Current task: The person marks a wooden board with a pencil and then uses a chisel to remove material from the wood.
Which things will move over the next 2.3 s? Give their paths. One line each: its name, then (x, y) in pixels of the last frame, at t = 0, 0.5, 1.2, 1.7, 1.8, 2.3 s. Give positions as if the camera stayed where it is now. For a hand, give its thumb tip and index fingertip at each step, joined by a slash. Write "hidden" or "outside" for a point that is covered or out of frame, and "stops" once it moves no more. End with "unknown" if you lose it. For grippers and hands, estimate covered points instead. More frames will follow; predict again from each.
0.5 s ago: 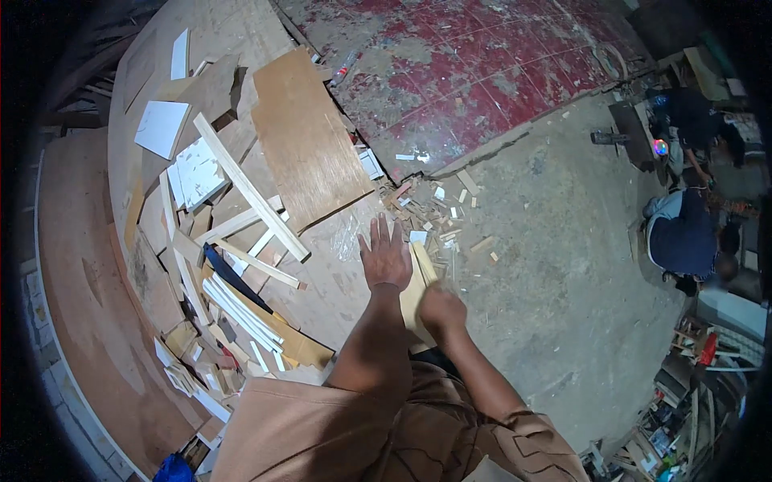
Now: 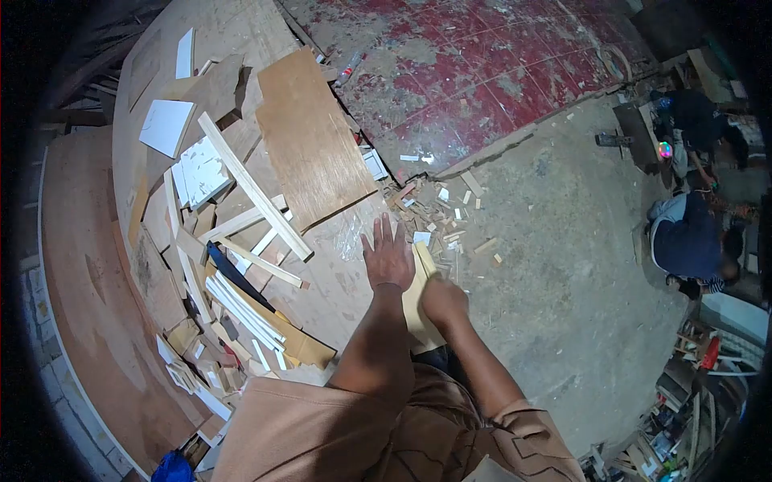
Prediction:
right hand: (435, 292)/(437, 292) (432, 288)/(433, 288) (432, 283)/(435, 282) (424, 276)/(426, 276) (425, 277)/(427, 277) (429, 292)/(431, 293)

